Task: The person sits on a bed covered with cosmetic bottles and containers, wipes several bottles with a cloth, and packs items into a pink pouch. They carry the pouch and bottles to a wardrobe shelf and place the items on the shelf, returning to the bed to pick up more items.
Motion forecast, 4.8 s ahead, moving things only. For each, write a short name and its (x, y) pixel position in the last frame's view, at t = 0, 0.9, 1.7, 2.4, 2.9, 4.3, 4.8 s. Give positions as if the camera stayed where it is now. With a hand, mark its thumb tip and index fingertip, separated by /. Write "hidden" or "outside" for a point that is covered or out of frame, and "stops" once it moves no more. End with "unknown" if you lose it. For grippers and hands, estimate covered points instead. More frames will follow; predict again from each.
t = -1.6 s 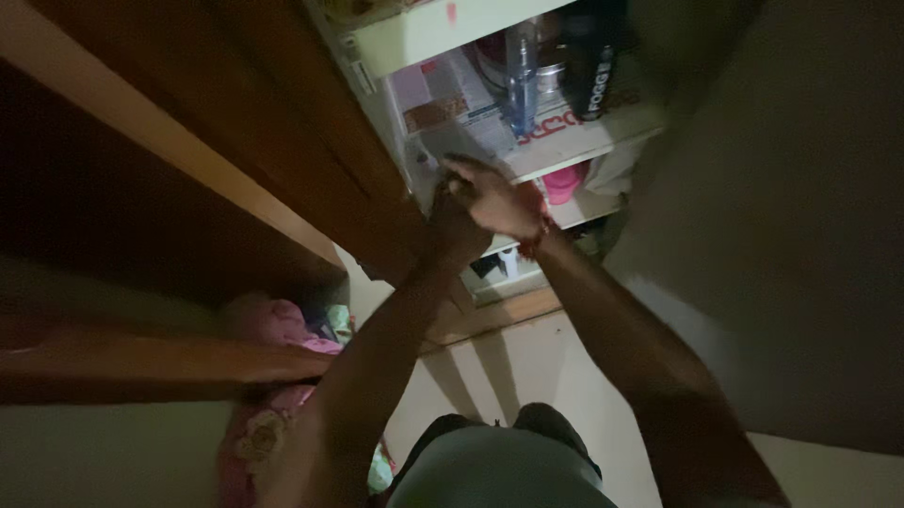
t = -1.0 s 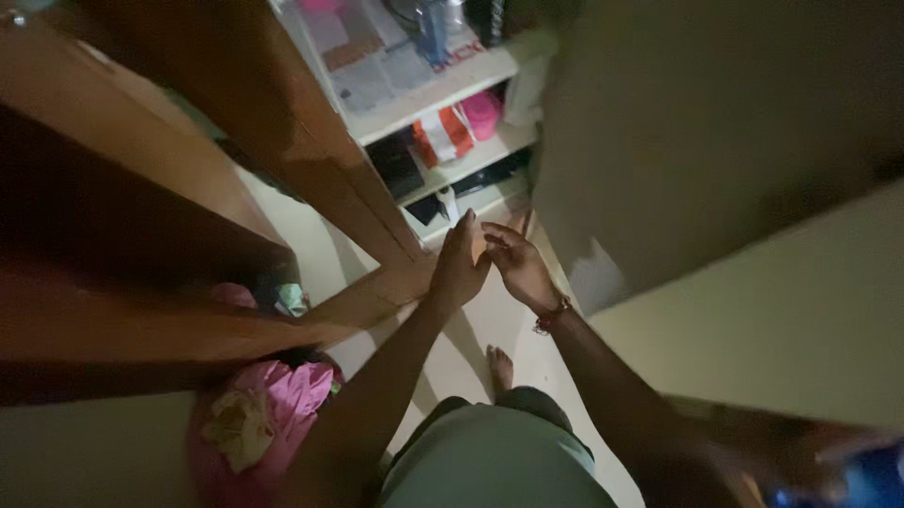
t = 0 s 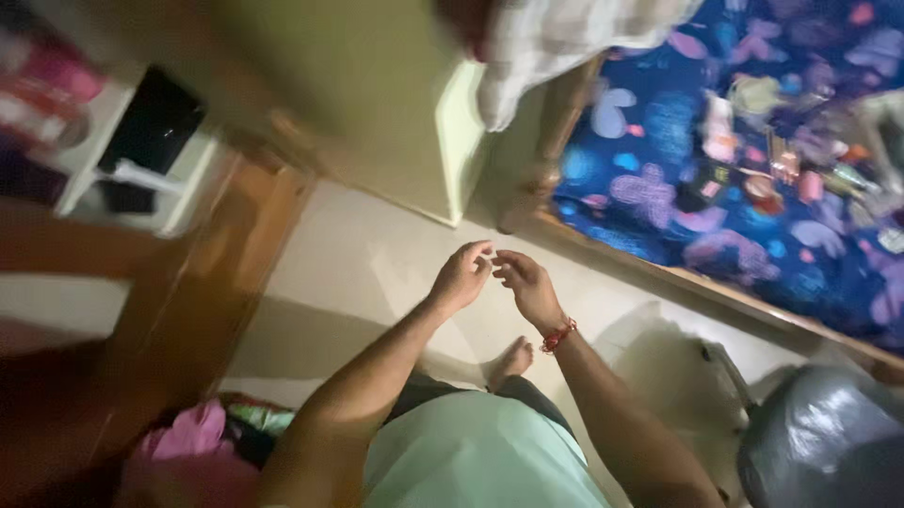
yellow spray bottle: (843, 185) (843, 185) (843, 185) (843, 185) (841, 190) (849, 207) (809, 246)
left hand: (489, 256)/(493, 239) (759, 270)/(768, 261) (836, 245)/(833, 234) (809, 241)/(801, 232) (824, 254)/(816, 242) (846, 224)/(835, 205) (811, 265)/(793, 247)
right hand: (506, 267)/(497, 254) (756, 280)/(746, 269) (842, 238)/(825, 230) (826, 233)/(807, 232) (826, 194)/(818, 187) (878, 212)/(874, 207) (851, 262)/(840, 264)

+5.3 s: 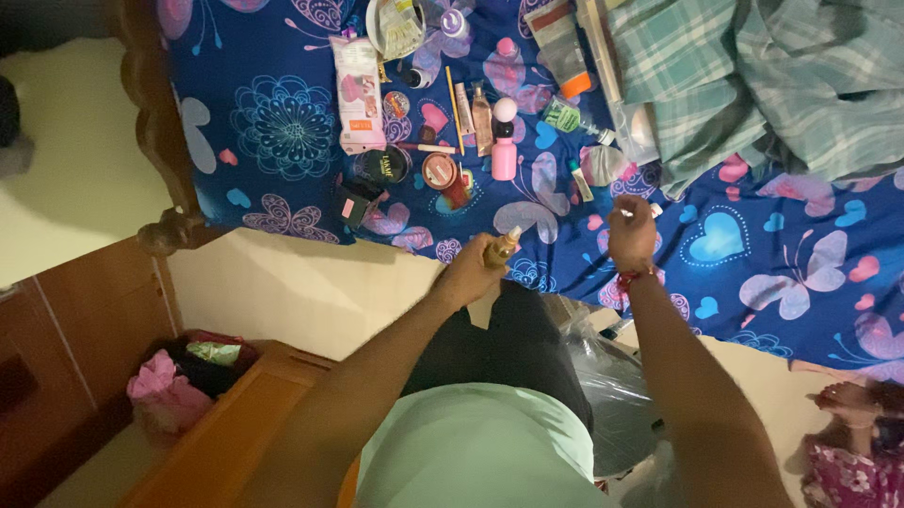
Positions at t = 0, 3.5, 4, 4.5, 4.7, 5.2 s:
yellow spray bottle: (501, 248) (505, 346) (633, 355) (645, 311) (636, 293) (653, 274)
green plaid cloth: (763, 87) outside (598, 492) (736, 380) (747, 361) (776, 432)
left hand: (512, 267)/(508, 244) (524, 360)/(518, 315) (639, 381)/(650, 321) (650, 327)/(652, 272) (645, 314)/(641, 257) (652, 298)/(648, 231)
right hand: (611, 195)/(616, 183) outside (691, 370)/(699, 357) (675, 323)/(680, 285) (664, 309)/(668, 270) (648, 313)/(666, 245)

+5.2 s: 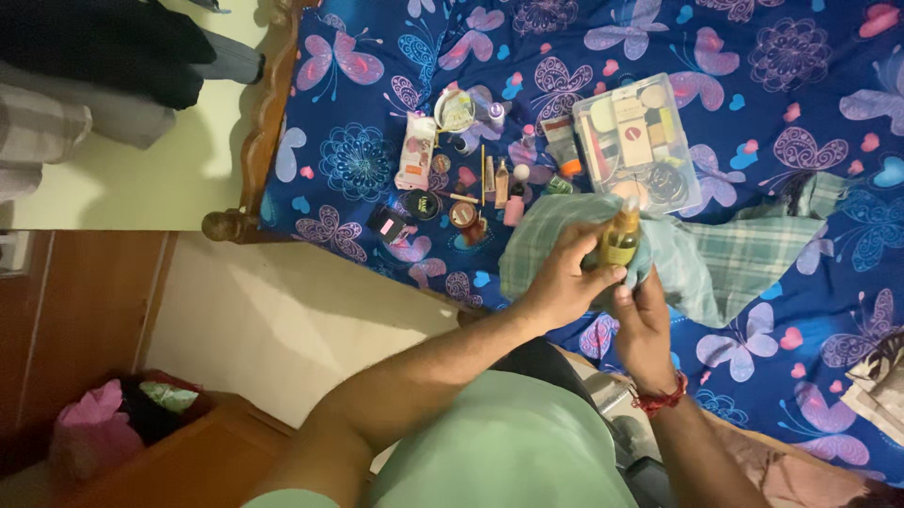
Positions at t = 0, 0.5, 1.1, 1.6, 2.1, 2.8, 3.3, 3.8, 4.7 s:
yellow spray bottle: (620, 238) (612, 251) (615, 266) (610, 260) (607, 244) (614, 234) (624, 246) (617, 225) (622, 245)
green plaid cloth: (675, 254) (681, 264) (683, 269) (690, 265) (687, 254) (708, 259) (699, 255) (700, 254) (725, 248)
left hand: (620, 273)/(618, 230) (622, 271)/(609, 240) (620, 289)/(615, 259) (604, 275)/(608, 245) (610, 260)/(611, 234) (620, 252)/(615, 228) (630, 259)/(626, 229) (630, 236)/(613, 212) (626, 256)/(627, 225)
right hand: (618, 287)/(629, 245) (596, 281)/(621, 253) (592, 291)/(603, 261) (593, 285)/(606, 257) (631, 278)/(632, 253) (641, 254)/(623, 253) (656, 248)/(629, 239) (669, 239)/(653, 257) (659, 223)/(653, 222)

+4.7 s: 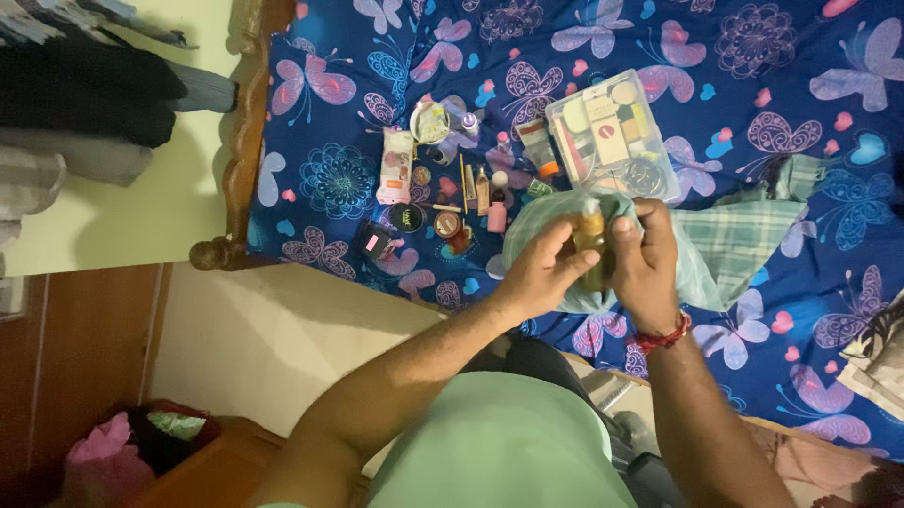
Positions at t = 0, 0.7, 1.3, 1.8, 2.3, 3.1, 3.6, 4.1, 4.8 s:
yellow spray bottle: (590, 246) (579, 222) (580, 222) (555, 185) (495, 222) (484, 307) (475, 330) (475, 320) (435, 317)
green plaid cloth: (675, 247) (677, 252) (675, 250) (680, 241) (829, 178) (727, 228) stops
small clear and pink sachet: hidden hidden hidden hidden (570, 228) (570, 228) (572, 231) (538, 232) (573, 220)
left hand: (595, 256)/(595, 225) (579, 241)/(579, 199) (583, 230)/(587, 199) (556, 188)/(554, 158) (495, 228)/(487, 203) (489, 312)/(484, 293) (481, 340)/(475, 319) (482, 330)/(477, 310) (443, 326)/(434, 305)
right hand: (623, 221)/(619, 220) (595, 234)/(611, 225) (607, 224)/(610, 213) (823, 178)/(841, 167) outside (512, 300)/(510, 281) (566, 237)/(553, 218) (527, 239)/(532, 211) (433, 258)/(438, 234)

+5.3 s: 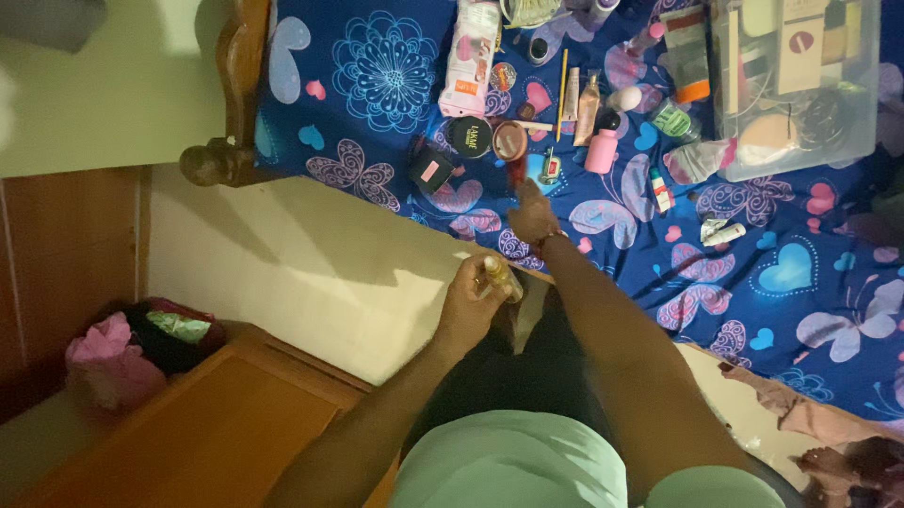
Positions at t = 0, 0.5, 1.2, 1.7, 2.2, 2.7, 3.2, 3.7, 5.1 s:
yellow spray bottle: (500, 277) (491, 271) (483, 264) (477, 255) (470, 255) (477, 249) (473, 243) (474, 218) (327, 228)
pink wipes packet: (469, 59) (469, 59) (471, 31) (486, 32) (484, 14) (474, 10) stops
small yellow bottle cap: hidden hidden hidden hidden hidden hidden (496, 71) (521, 128) (290, 165)
left hand: (507, 288)/(499, 260) (502, 281)/(489, 257) (493, 271)/(480, 252) (487, 265)/(475, 243) (481, 263)/(466, 243) (486, 258)/(473, 239) (488, 251)/(474, 231) (491, 232)/(474, 198) (340, 242)/(308, 187)
right hand: (500, 203)/(510, 165) (511, 218)/(510, 206) (466, 112)/(451, 86) (499, 114)/(488, 80) (498, 71)/(497, 56) (486, 82)/(482, 65) (486, 77)/(496, 67) (521, 134)/(508, 125) (339, 216)/(292, 125)

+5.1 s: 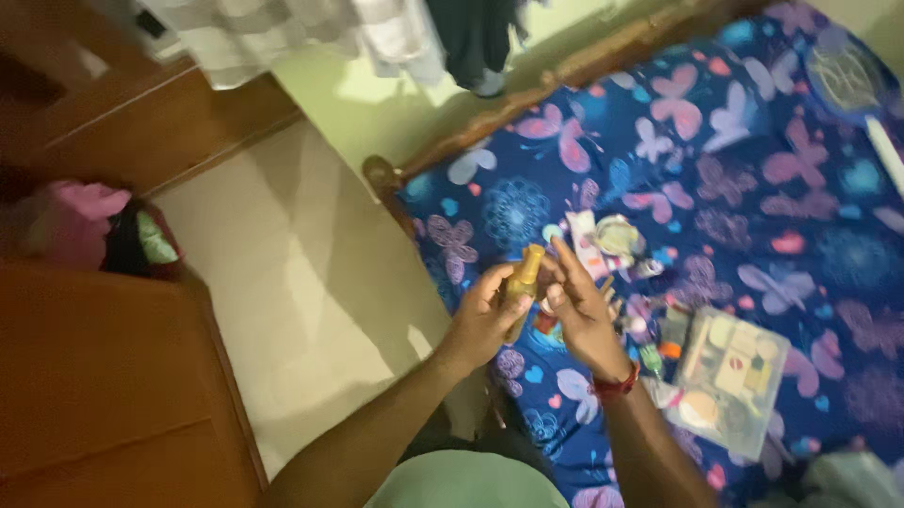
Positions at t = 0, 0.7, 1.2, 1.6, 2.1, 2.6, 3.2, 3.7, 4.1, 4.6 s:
yellow spray bottle: (521, 289) (237, 237) (146, 174) (69, 113) (39, 31) outside outside outside outside outside
small yellow bottle cap: (534, 255) (224, 211) (132, 154) (47, 95) (23, 10) outside outside outside outside outside
left hand: (526, 300)/(526, 268) (242, 243)/(237, 219) (152, 181)/(141, 164) (72, 112)/(66, 98) (45, 32)/(43, 20) outside outside outside outside outside
right hand: (550, 290)/(551, 245) (243, 266)/(237, 222) (153, 198)/(148, 168) (73, 119)/(74, 104) (84, 10)/(86, 4) outside outside outside outside outside

